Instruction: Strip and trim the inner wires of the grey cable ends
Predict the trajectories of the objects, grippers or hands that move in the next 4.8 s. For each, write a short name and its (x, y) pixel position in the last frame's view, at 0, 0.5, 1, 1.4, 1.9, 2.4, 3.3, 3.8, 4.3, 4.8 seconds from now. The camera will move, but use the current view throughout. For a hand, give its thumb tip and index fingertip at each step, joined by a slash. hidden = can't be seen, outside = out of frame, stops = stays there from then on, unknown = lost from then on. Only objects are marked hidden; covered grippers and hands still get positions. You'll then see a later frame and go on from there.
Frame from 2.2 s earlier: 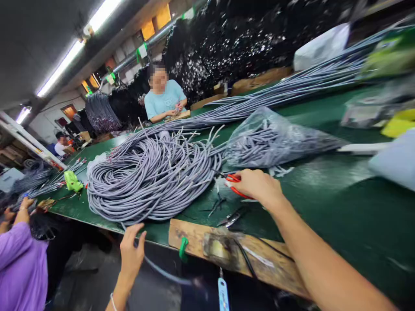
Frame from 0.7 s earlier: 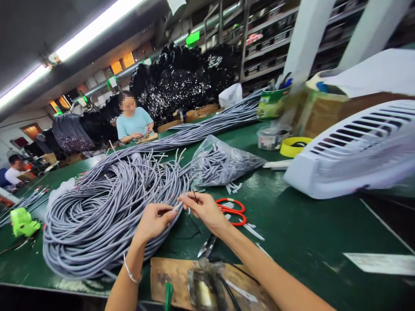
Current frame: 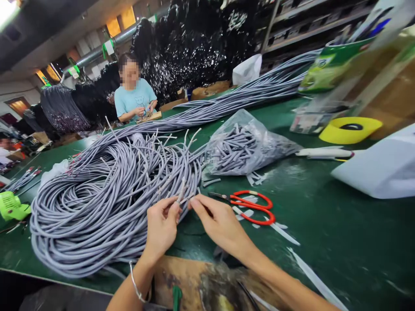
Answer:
grey cable: (171, 208) (173, 210) (173, 210) (174, 211) (172, 209) (174, 210) (171, 210) (171, 211) (173, 213) (176, 219)
thin black pick tool: (206, 209) (210, 210) (206, 212) (206, 212) (203, 219) (207, 215) (202, 218) (206, 217) (204, 222) (205, 217)
left hand: (180, 202)/(183, 200) (185, 203)/(188, 204) (183, 201)/(186, 206) (182, 202)/(188, 207) (181, 203)/(185, 204) (180, 207)/(188, 203) (179, 205)/(184, 203) (180, 206)/(184, 204) (179, 208)/(184, 207) (179, 212)/(188, 210)
right hand: (190, 198)/(191, 211) (192, 200)/(196, 218) (189, 202)/(194, 222) (186, 202)/(194, 221) (188, 206)/(188, 220) (191, 203)/(193, 219) (189, 206)/(186, 216) (192, 203)/(190, 216) (188, 206)/(184, 215) (189, 206)/(188, 218)

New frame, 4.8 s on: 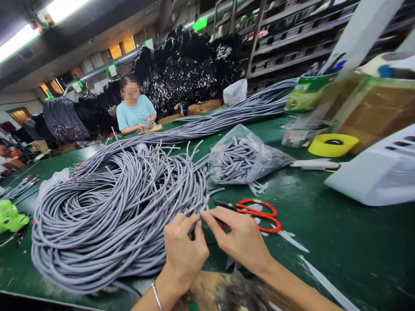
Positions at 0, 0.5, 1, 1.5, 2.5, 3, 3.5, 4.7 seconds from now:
grey cable: (192, 225) (184, 222) (183, 215) (188, 217) (189, 218) (182, 213) (191, 219) (189, 220)
thin black pick tool: (220, 225) (223, 225) (225, 225) (222, 223) (225, 225) (228, 226) (224, 221) (222, 234)
left hand: (194, 219)/(203, 217) (188, 216)/(195, 217) (191, 211)/(195, 212) (197, 215)/(201, 214) (194, 213)/(198, 210) (189, 207)/(192, 208) (196, 216)/(203, 214) (193, 217)/(201, 215)
right hand: (206, 212)/(204, 225) (203, 237)/(196, 244) (209, 211)/(201, 216) (205, 208)/(203, 224) (207, 209)/(202, 219) (210, 215)/(205, 226) (206, 212)/(204, 229) (208, 219)/(199, 223)

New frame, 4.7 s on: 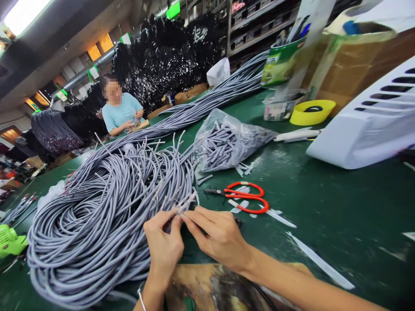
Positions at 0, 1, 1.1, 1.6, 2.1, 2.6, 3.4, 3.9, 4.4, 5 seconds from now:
grey cable: (172, 219) (173, 219) (172, 219) (168, 216) (172, 218) (176, 219) (165, 214) (171, 217) (166, 213) (168, 215)
thin black pick tool: (202, 230) (202, 227) (201, 229) (201, 219) (207, 216) (205, 214) (200, 215) (200, 213) (203, 214) (206, 214)
left hand: (176, 215)/(184, 212) (177, 214)/(183, 208) (176, 214)/(182, 208) (174, 211)/(180, 208) (176, 212)/(181, 209) (180, 215)/(186, 208) (173, 209)/(170, 204) (177, 214)/(178, 207) (167, 206)/(175, 206) (172, 209)/(180, 210)
right hand: (187, 217)/(182, 222) (185, 213)/(183, 223) (185, 213)/(180, 221) (184, 209)/(183, 220) (187, 205)/(187, 218) (185, 204)/(188, 222) (183, 206)/(181, 218) (182, 205)/(190, 222) (186, 225)/(182, 234) (188, 201)/(188, 209)

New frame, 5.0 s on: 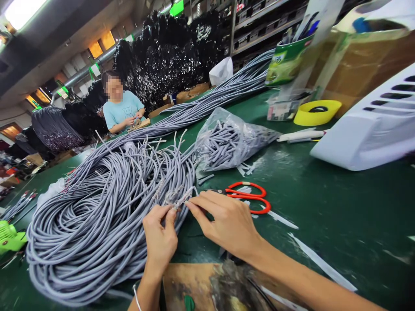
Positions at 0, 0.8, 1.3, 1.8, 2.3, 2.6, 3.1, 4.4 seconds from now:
left hand: (172, 208)/(180, 209) (170, 208)/(179, 207) (176, 207)/(178, 224) (173, 201)/(174, 210) (174, 204)/(178, 214) (175, 204)/(179, 214) (176, 208)/(180, 218) (181, 208)/(180, 220)
right hand: (189, 200)/(189, 208) (186, 201)/(184, 208) (183, 206)/(184, 213) (187, 200)/(185, 209) (185, 202)/(181, 209) (184, 202)/(182, 211) (183, 206)/(180, 215) (182, 207)/(182, 210)

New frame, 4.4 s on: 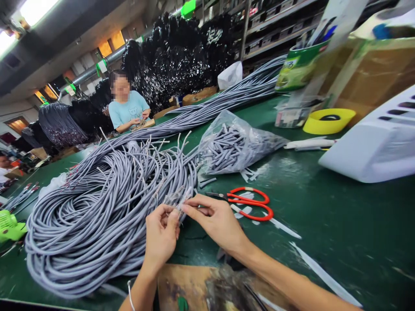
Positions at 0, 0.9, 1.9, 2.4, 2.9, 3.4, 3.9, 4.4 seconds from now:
grey cable: (171, 216) (165, 215) (169, 212) (169, 219) (158, 212) (162, 218) (164, 218) (165, 219)
thin black pick tool: (202, 208) (187, 222) (199, 218) (190, 215) (198, 202) hidden hidden hidden
left hand: (180, 207)/(178, 220) (171, 204)/(175, 210) (174, 204)/(177, 208) (148, 196)/(169, 197) (167, 210)/(169, 206) (170, 212)/(174, 208) stops
right hand: (181, 207)/(181, 210) (173, 211)/(169, 216) (170, 211)/(175, 215) (170, 217)/(173, 206) (181, 199)/(188, 199) (187, 205)/(186, 209) stops

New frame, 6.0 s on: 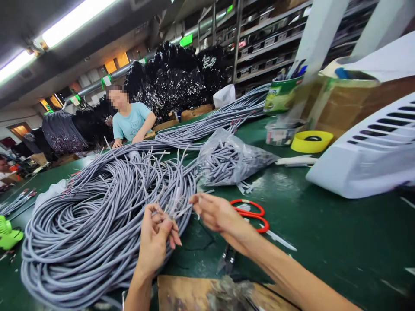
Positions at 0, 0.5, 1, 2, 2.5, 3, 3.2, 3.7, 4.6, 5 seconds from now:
grey cable: (167, 219) (177, 227) (173, 224) (180, 225) (176, 231) (174, 234) (173, 232) (178, 221) (165, 220) (173, 227)
thin black pick tool: hidden (198, 210) (193, 213) (210, 214) (206, 214) (206, 210) (207, 209) (217, 212) (203, 212) (215, 273)
left hand: (173, 215)/(163, 216) (187, 221)/(176, 210) (185, 217)/(178, 218) (186, 218)/(181, 202) (178, 213)/(176, 220) (171, 216)/(169, 222) (167, 219)/(164, 219) (193, 225)/(180, 219) (175, 217)/(176, 214) (176, 221)/(182, 220)
right hand: (195, 197)/(194, 204) (179, 216)/(188, 224) (176, 216)/(182, 222) (183, 220)/(186, 207) (182, 218)/(189, 208) (184, 217)/(188, 207) (186, 215)/(189, 206) (182, 217)/(188, 201) (181, 218)/(185, 218) (191, 242)/(178, 246)

